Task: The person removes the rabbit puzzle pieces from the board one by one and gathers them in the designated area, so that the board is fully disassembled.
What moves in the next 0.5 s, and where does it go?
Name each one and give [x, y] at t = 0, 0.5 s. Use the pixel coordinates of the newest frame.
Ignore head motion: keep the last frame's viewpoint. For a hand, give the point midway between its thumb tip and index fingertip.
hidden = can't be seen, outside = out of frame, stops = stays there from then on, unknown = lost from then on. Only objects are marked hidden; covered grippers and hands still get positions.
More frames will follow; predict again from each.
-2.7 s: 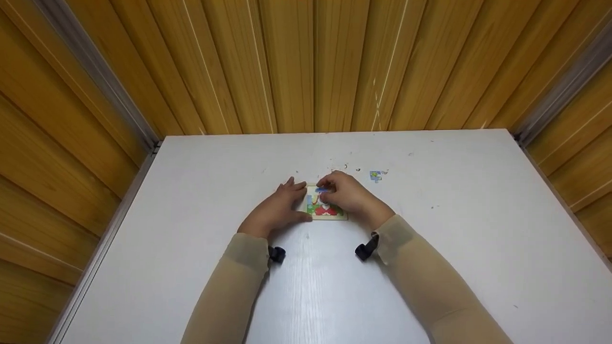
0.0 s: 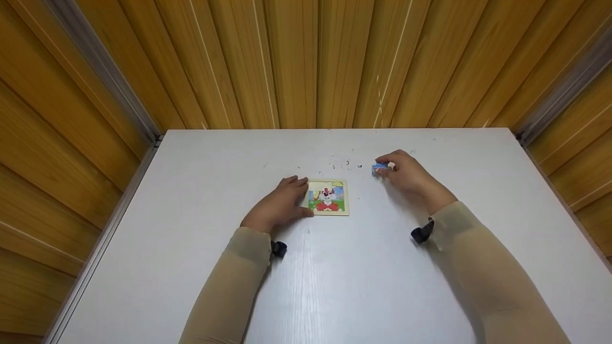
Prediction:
blue puzzle piece with red rabbit ears: [380, 168] [405, 167]
right hand: [383, 169] [409, 170]

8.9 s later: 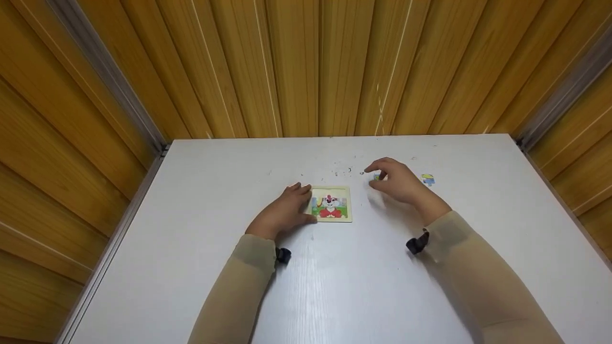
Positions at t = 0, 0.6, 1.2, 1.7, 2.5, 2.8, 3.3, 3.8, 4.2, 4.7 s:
blue edge puzzle piece with yellow stripe: [318, 203] [318, 203] [318, 203] [318, 203] [317, 202] [317, 202] [317, 202] [317, 202] [317, 202] [335, 185]
right hand: [373, 180] [334, 187] [325, 200] [325, 206] [325, 207] [325, 207] [322, 207] [323, 205] [324, 203] [340, 188]

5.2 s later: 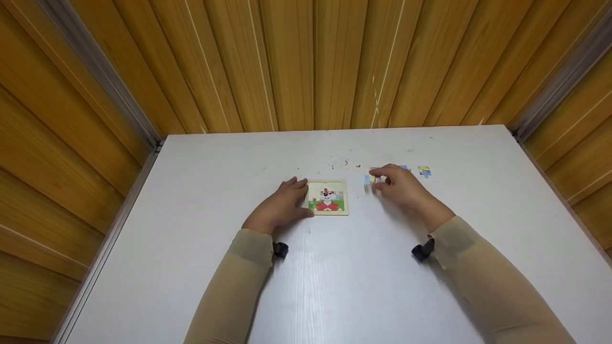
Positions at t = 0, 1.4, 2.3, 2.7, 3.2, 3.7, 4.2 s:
blue edge puzzle piece with yellow stripe: [370, 180] hidden hidden [381, 188] stops
right hand: [376, 181] [374, 186] [333, 182] [331, 188] [332, 197] stops

